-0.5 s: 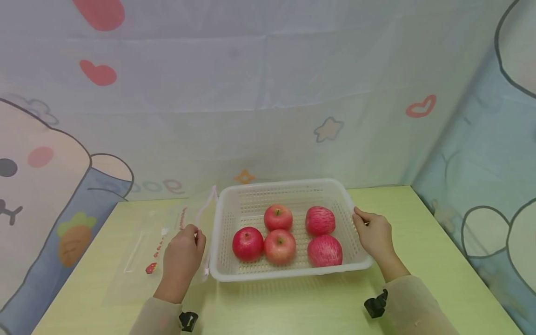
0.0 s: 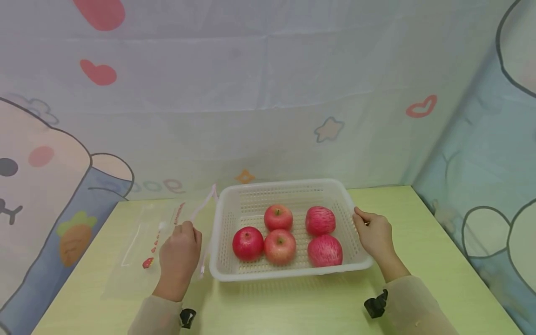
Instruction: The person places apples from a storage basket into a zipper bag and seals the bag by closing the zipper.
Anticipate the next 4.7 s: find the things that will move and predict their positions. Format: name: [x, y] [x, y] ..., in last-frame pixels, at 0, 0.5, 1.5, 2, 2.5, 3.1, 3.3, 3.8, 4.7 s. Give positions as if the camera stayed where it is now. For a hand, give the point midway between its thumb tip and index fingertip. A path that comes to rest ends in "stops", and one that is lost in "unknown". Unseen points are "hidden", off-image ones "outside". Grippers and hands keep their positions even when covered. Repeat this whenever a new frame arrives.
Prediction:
clear plastic zipper bag: [159, 244] [158, 242] [161, 236] [160, 236] [163, 237] [169, 235] [172, 235] [175, 237] [177, 239]
left hand: [193, 229] [191, 225] [175, 211] [173, 211] [176, 211] [182, 212] [186, 212] [193, 214] [198, 217]
right hand: [347, 209] [347, 209] [347, 209] [347, 209] [347, 209] [347, 209] [347, 210] [343, 213] [320, 234]

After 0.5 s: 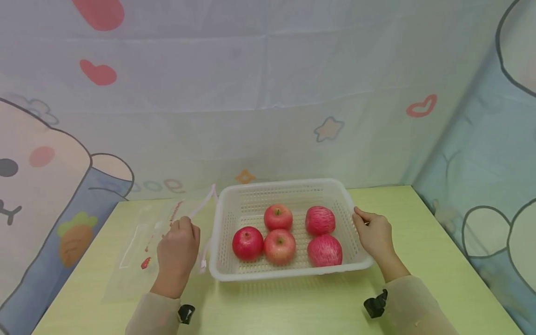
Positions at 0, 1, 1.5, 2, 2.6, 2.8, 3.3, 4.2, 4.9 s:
clear plastic zipper bag: [157, 242] [161, 236] [160, 236] [163, 237] [169, 235] [172, 235] [175, 237] stops
left hand: [191, 225] [175, 211] [173, 211] [176, 211] [182, 212] [185, 212] [193, 214] [198, 217] [200, 217]
right hand: [347, 209] [347, 209] [347, 209] [347, 209] [347, 209] [347, 209] [343, 213] [320, 234] [312, 244]

